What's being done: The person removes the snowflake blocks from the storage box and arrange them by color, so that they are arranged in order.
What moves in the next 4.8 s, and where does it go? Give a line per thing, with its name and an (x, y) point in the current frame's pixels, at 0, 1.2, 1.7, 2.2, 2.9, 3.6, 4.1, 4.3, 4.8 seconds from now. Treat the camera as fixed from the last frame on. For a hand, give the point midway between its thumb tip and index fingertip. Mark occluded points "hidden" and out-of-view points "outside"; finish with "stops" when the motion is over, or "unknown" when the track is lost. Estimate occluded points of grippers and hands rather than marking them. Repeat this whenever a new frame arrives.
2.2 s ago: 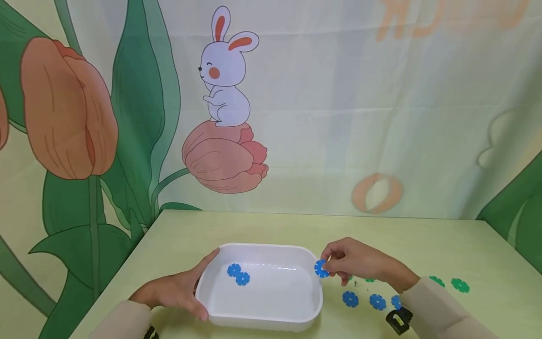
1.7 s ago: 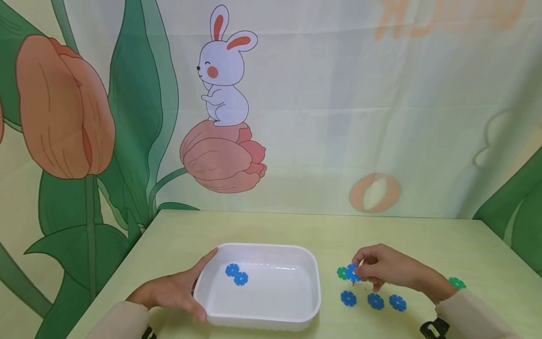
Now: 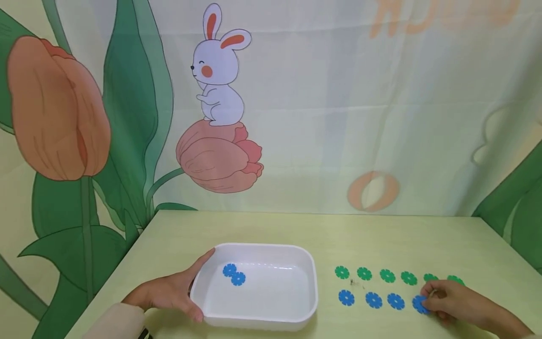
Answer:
right hand: (410, 291) (409, 293) (409, 291) (407, 283) (351, 260) (297, 249) (264, 256) (253, 260) (244, 264)

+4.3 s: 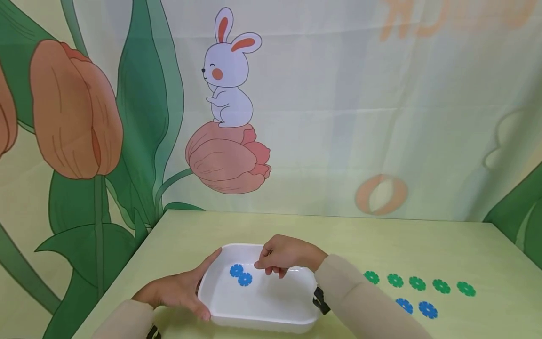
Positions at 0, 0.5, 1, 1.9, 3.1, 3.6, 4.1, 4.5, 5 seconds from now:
blue snowflake block: (245, 279) (245, 279) (244, 279) (248, 282) (258, 270) (286, 260) (321, 262) (356, 266) (397, 277)
right hand: (260, 261) (251, 265) (248, 271) (250, 274) (261, 266) (286, 255) (318, 254) (349, 255) (386, 265)

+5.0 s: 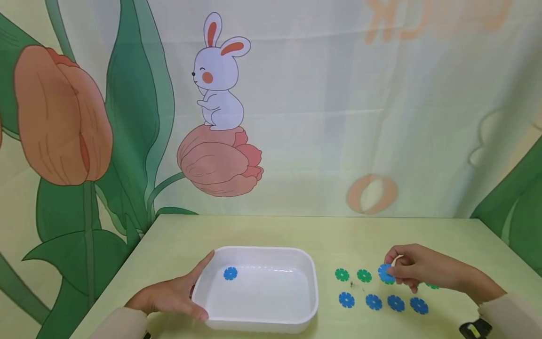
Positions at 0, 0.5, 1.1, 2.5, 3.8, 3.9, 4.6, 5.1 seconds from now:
blue snowflake block: (387, 273) (412, 276) (435, 288) (444, 306) (445, 307) (441, 303) stops
right hand: (377, 262) (402, 265) (423, 277) (431, 295) (432, 289) (430, 281) (364, 245) (318, 237)

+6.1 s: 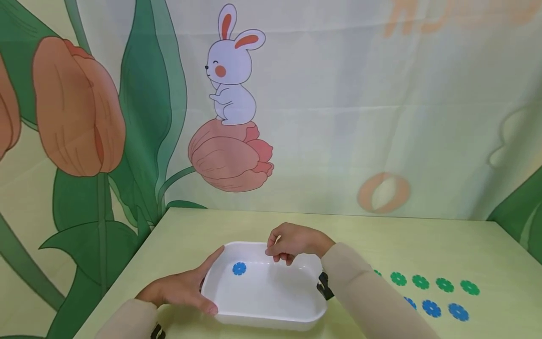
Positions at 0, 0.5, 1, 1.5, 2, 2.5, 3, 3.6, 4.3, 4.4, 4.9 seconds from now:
blue snowflake block: (239, 268) (239, 268) (239, 268) (244, 278) (249, 280) (259, 266) (281, 255) (315, 250) (368, 248) (375, 248) (409, 258)
right hand: (269, 248) (249, 259) (242, 264) (246, 272) (254, 271) (263, 258) (283, 250) (315, 245) (362, 242) (369, 242) (401, 253)

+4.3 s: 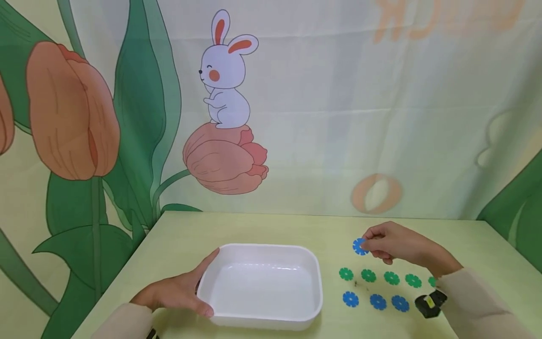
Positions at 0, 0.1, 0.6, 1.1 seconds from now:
blue snowflake block: (361, 247) (368, 247) (400, 256) hidden
right hand: (355, 242) (362, 242) (393, 251) unknown

